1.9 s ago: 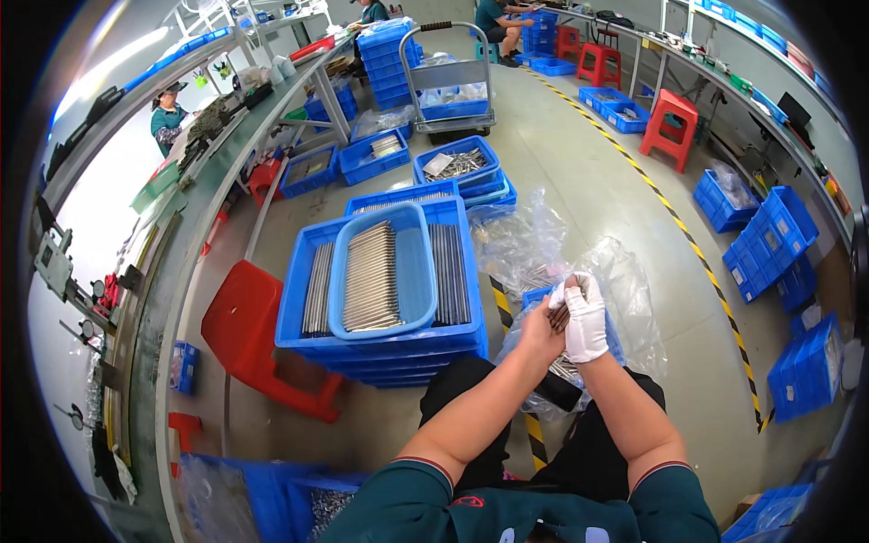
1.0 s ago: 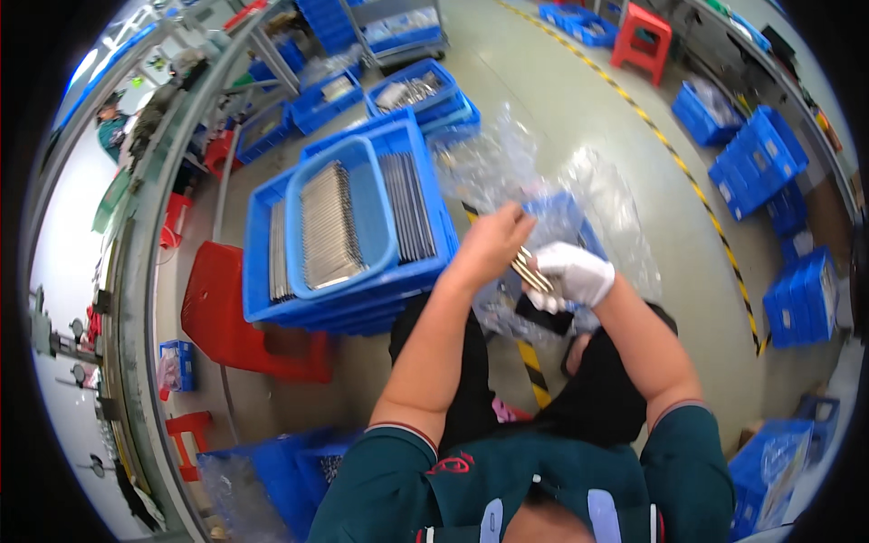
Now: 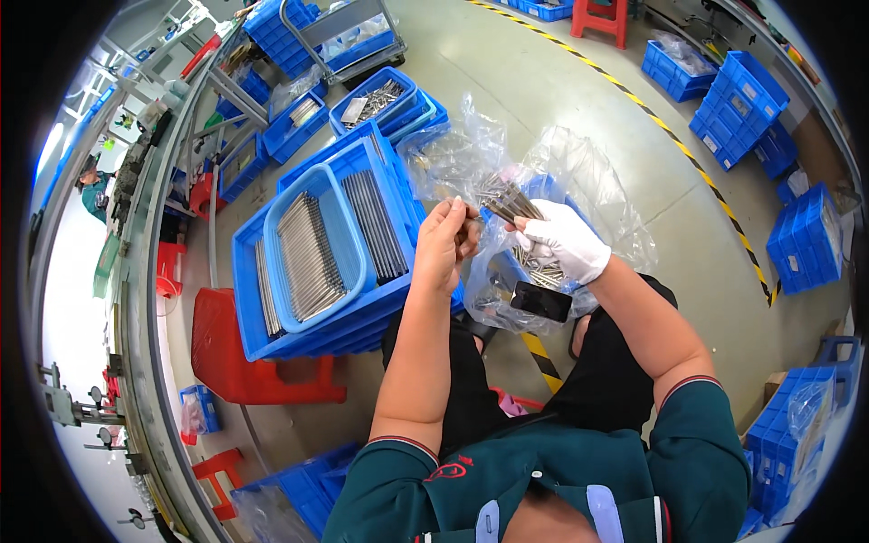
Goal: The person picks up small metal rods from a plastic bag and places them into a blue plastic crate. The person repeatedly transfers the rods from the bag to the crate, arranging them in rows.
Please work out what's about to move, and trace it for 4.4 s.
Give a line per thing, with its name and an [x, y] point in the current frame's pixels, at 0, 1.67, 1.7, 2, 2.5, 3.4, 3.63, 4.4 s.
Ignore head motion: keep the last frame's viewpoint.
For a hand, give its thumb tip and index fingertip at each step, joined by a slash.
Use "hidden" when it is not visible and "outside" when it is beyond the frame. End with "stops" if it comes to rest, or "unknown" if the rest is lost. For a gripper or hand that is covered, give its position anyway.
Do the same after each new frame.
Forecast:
bunch of small metal rods: [513, 206] [513, 214] [513, 214] [513, 217] [512, 216] [508, 226] [508, 228] [503, 235]
left hand: [457, 200]/[472, 213] [475, 217]/[485, 212] [474, 218]/[484, 213] [475, 218]/[487, 214] [484, 217]/[487, 223] [475, 218]/[476, 228] [479, 223]/[479, 228] [482, 222]/[483, 225]
right hand: [521, 223]/[513, 230] [521, 228]/[525, 227] [521, 228]/[524, 227] [521, 232]/[525, 229] [520, 230]/[526, 228] [516, 241]/[519, 245] [516, 246]/[521, 245] [508, 244]/[519, 256]

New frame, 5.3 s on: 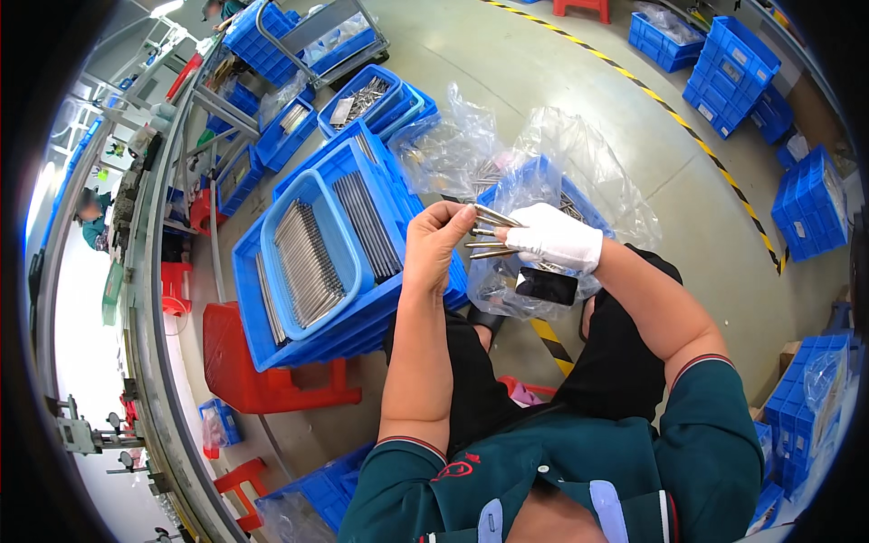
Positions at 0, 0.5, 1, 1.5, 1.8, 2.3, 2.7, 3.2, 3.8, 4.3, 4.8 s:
bunch of small metal rods: [494, 231] [493, 237] [494, 236] [495, 232] [494, 228] [492, 226] [492, 225] [495, 225] [492, 231] [491, 240] [492, 248]
left hand: [471, 210]/[472, 214] [474, 219]/[474, 223] [473, 216]/[477, 224] [471, 214]/[476, 215] [469, 212]/[479, 207] [464, 216]/[475, 206] [463, 220]/[476, 210] [472, 212]/[479, 209] [476, 215]/[479, 215] [456, 210]/[463, 209] [473, 227]/[477, 222]
right hand: [498, 237]/[512, 252] [496, 243]/[515, 257] [497, 243]/[514, 252] [498, 238]/[516, 243] [500, 235]/[513, 239] [501, 235]/[511, 238] [499, 236]/[509, 239] [501, 231]/[510, 238] [498, 236]/[513, 242] [497, 244]/[513, 250] [495, 254]/[511, 257]

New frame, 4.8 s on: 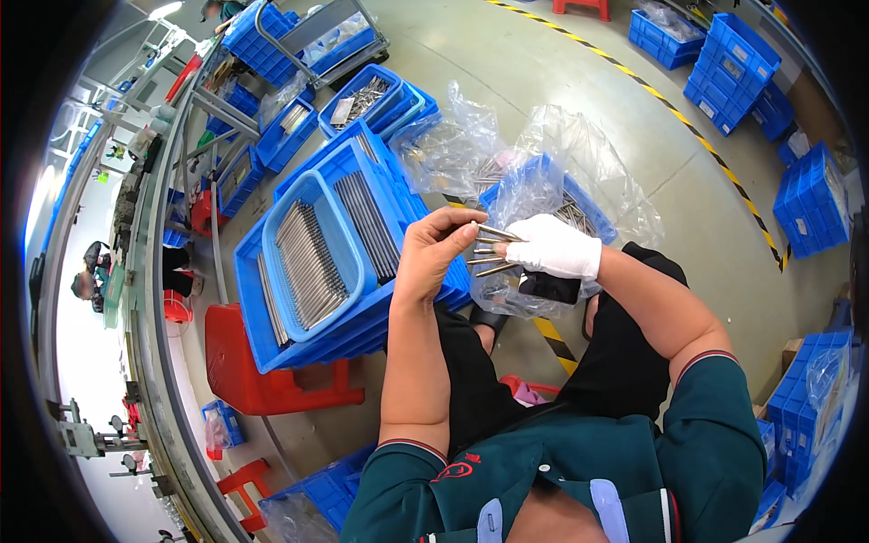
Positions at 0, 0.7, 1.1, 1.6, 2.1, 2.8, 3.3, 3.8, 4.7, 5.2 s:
bunch of small metal rods: [496, 247] [478, 228] [423, 201] [308, 261] [310, 276] [305, 268] hidden hidden hidden hidden
left hand: [476, 226]/[480, 220] [432, 197]/[453, 201] [409, 206]/[430, 210] [498, 224]/[503, 215] [495, 236]/[501, 217] [506, 230]/[506, 213] [505, 232]/[506, 220] [474, 218]/[480, 219] [470, 220]/[479, 227] [461, 223]/[469, 233]
right hand: [499, 253]/[514, 256] [487, 249]/[491, 241] [426, 221]/[438, 204] [318, 262]/[323, 248] [318, 282]/[311, 273] [307, 269]/[309, 262] [294, 248]/[291, 241] [528, 147]/[527, 141] [516, 215]/[519, 208] [504, 218]/[508, 208]

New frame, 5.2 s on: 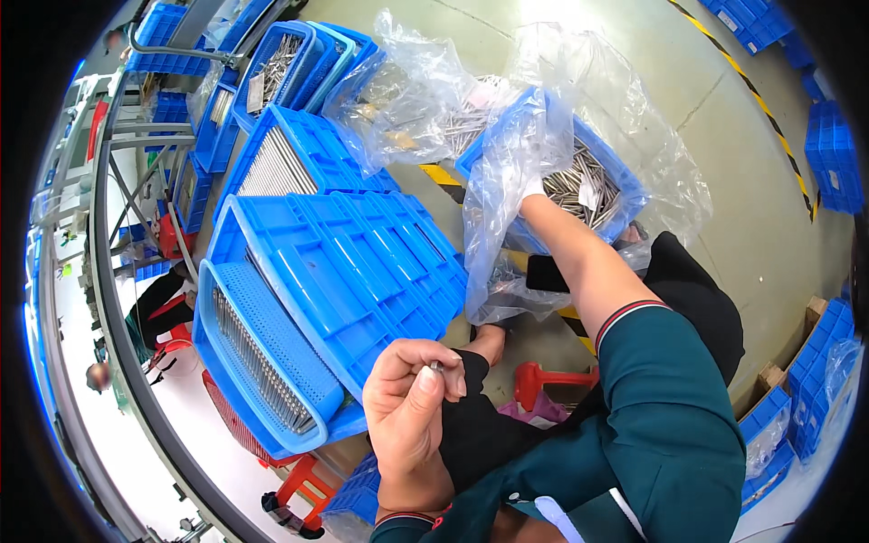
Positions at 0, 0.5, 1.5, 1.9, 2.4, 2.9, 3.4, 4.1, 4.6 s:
bunch of small metal rods: hidden hidden hidden hidden [580, 179] [485, 246] [470, 265] [493, 383] [499, 373]
left hand: [426, 369]/[444, 357] [425, 370]/[447, 359] [444, 368]/[461, 355] [438, 367]/[462, 354] [428, 304]/[461, 300] [423, 247]/[447, 245] [405, 242]/[430, 247] [386, 286]/[432, 307] [509, 344]/[532, 341]
right hand: [495, 177]/[499, 160] [522, 187]/[524, 184] [523, 196]/[528, 200] [549, 197]/[545, 205] [576, 174]/[572, 172] [467, 286]/[454, 255] [454, 307]/[440, 281] [508, 399]/[513, 399] [499, 379]/[502, 379]

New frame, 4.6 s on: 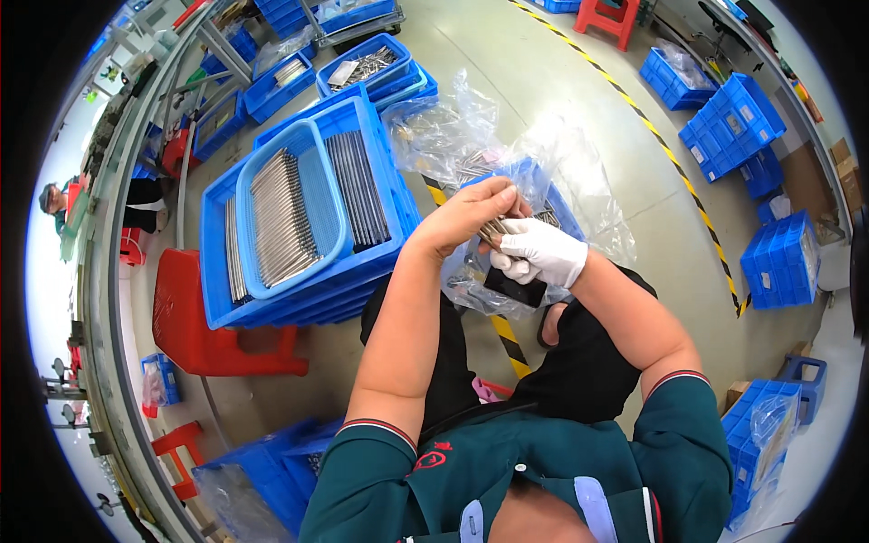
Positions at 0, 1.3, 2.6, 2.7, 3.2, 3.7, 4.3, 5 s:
bunch of small metal rods: [494, 229] [512, 190] [511, 192] [510, 193] [530, 186] [511, 206] [504, 210] [506, 212]
left hand: [514, 188]/[519, 209] [476, 180]/[491, 185] [489, 189]/[489, 195] [486, 191]/[482, 196] [465, 176]/[468, 185] [485, 193]/[487, 200] [476, 190]/[474, 202] [492, 200]/[490, 205]
right hand: [492, 236]/[488, 250] [520, 203]/[529, 203] [517, 204]/[526, 202] [518, 205]/[525, 203] [537, 200]/[539, 199] [519, 218]/[526, 221] [514, 220]/[519, 219] [510, 217]/[517, 225]

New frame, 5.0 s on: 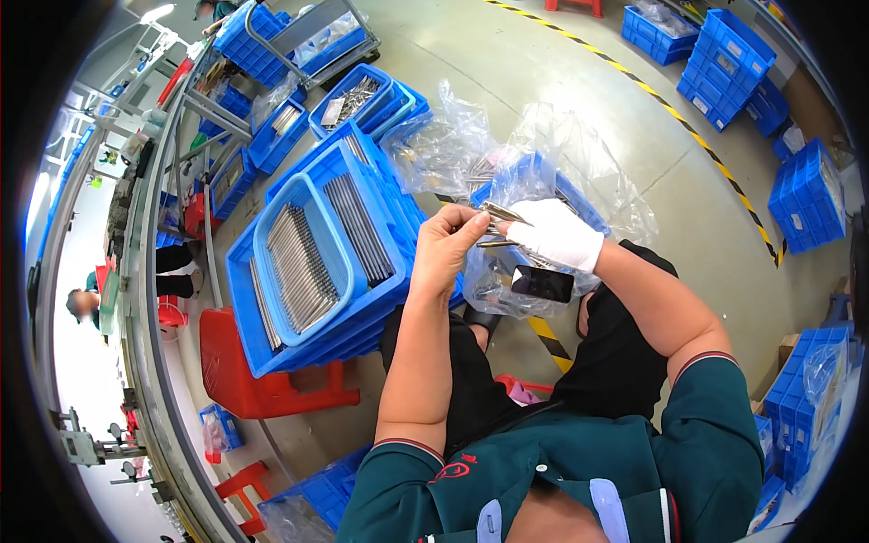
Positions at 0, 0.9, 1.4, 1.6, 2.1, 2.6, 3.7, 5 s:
left hand: [483, 216]/[484, 220] [484, 215]/[484, 213] [476, 217]/[480, 215] [477, 220]/[479, 217] [479, 219]/[483, 218] [476, 217]/[478, 214] [457, 194]/[471, 199] [463, 188]/[465, 193]
right hand: [503, 229]/[516, 234] [504, 226]/[514, 227] [499, 235]/[516, 249] [502, 238]/[516, 242] [501, 236]/[514, 241] [497, 243]/[514, 247] [492, 251]/[507, 260] [494, 184]/[488, 207]

